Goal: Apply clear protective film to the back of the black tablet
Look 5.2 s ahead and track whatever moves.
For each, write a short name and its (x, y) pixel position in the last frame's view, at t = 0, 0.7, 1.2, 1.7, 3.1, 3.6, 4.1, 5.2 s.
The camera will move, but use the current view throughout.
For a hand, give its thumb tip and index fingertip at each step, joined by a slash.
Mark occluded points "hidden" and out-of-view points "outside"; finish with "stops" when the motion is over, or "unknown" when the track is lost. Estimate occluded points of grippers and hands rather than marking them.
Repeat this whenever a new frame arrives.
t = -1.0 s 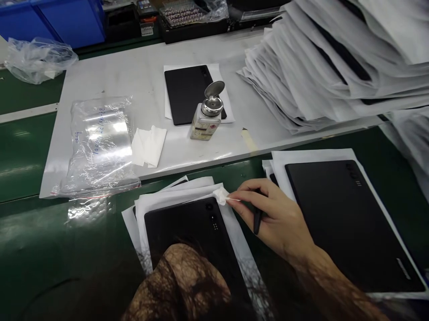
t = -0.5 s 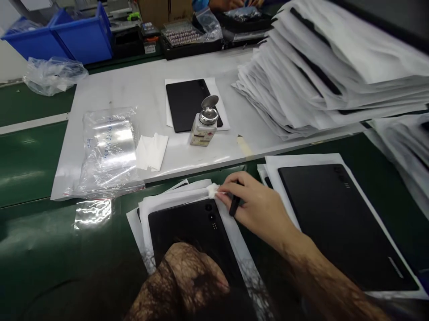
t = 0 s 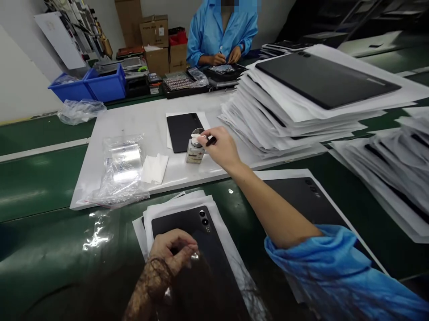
black tweezers: (210, 141) (250, 263) (249, 270) (253, 250) (267, 261) (236, 216) (234, 215) (240, 215)
clear plastic film sheet: hidden (199, 256) (201, 258) (206, 257) (206, 257) (207, 260) (208, 261) (203, 254)
right hand: (200, 134)/(200, 134) (219, 251)/(212, 225) (217, 260)/(209, 234) (258, 254)/(225, 228) (231, 266)/(241, 270) (214, 210)/(227, 217) (213, 210)/(225, 216) (223, 208)/(232, 214)

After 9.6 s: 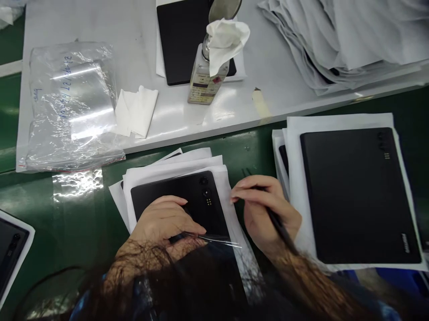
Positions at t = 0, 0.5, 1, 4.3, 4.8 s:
crumpled white cleaning wipe: (226, 42) (226, 42) (226, 42) (213, 45) (222, 95)
black tweezers: (276, 223) (248, 202) (231, 189) (233, 61) (273, 100)

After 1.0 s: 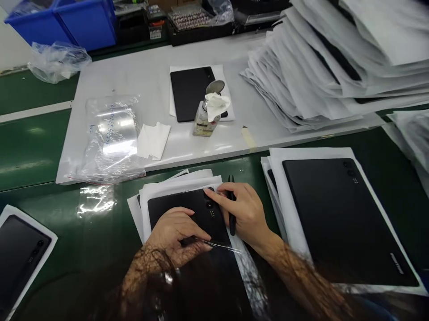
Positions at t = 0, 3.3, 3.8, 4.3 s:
crumpled white cleaning wipe: (217, 105) (212, 105) (219, 136) (208, 198)
black tweezers: (232, 207) (226, 113) (253, 141) (228, 210)
right hand: (219, 194)/(200, 192) (216, 106)/(211, 103) (219, 129)/(216, 137) (208, 192)/(202, 194)

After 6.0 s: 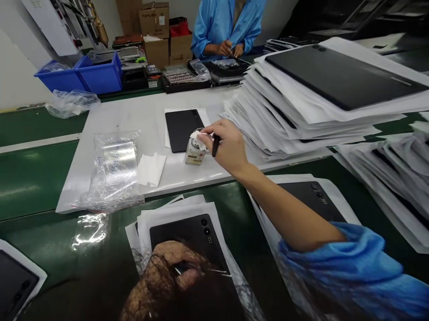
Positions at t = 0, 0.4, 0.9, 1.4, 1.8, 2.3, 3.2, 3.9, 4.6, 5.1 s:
black tweezers: (215, 144) (257, 257) (252, 299) (275, 276) (276, 275) (270, 272) (236, 223) (236, 223) (246, 227) (243, 287)
clear plastic film sheet: (211, 271) (198, 259) (201, 263) (204, 261) (213, 265) (211, 265) (209, 263) (207, 261) (208, 261) (205, 252)
left hand: (202, 277)/(206, 269) (198, 261)/(199, 251) (195, 253)/(198, 249) (191, 248)/(199, 258) (190, 248)/(199, 259) (191, 249)/(199, 260) (194, 249)/(201, 258) (195, 249)/(201, 256) (196, 248)/(200, 255) (200, 250)/(202, 244)
right hand: (197, 133)/(196, 137) (217, 231)/(210, 229) (211, 265)/(210, 275) (258, 271)/(232, 251) (225, 266)/(233, 273) (224, 264)/(233, 276) (215, 216)/(227, 222) (213, 218)/(225, 224) (229, 217)/(232, 220) (213, 258)/(207, 239)

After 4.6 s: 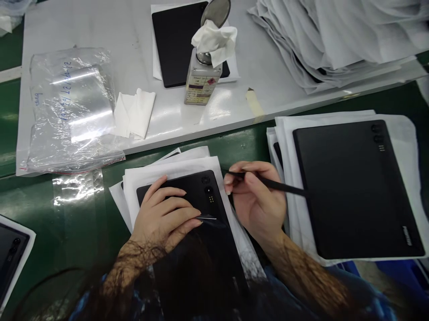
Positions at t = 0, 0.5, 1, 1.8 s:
black tweezers: (267, 183) (254, 254) (271, 243) (288, 265)
left hand: (194, 207)/(198, 213) (198, 210)/(201, 203) (195, 209)/(198, 214) (197, 209)/(200, 208)
right hand: (243, 171)/(245, 174) (214, 217)/(209, 201) (293, 272)/(243, 211) (223, 237)/(224, 248)

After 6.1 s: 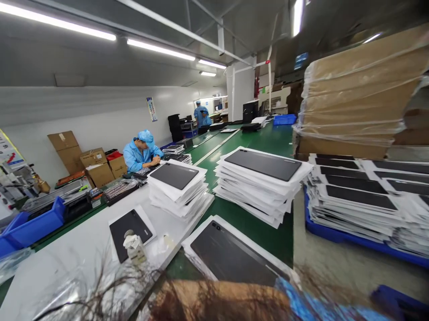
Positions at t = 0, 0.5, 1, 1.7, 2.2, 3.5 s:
black tweezers: hidden (208, 209) (204, 249) outside outside outside

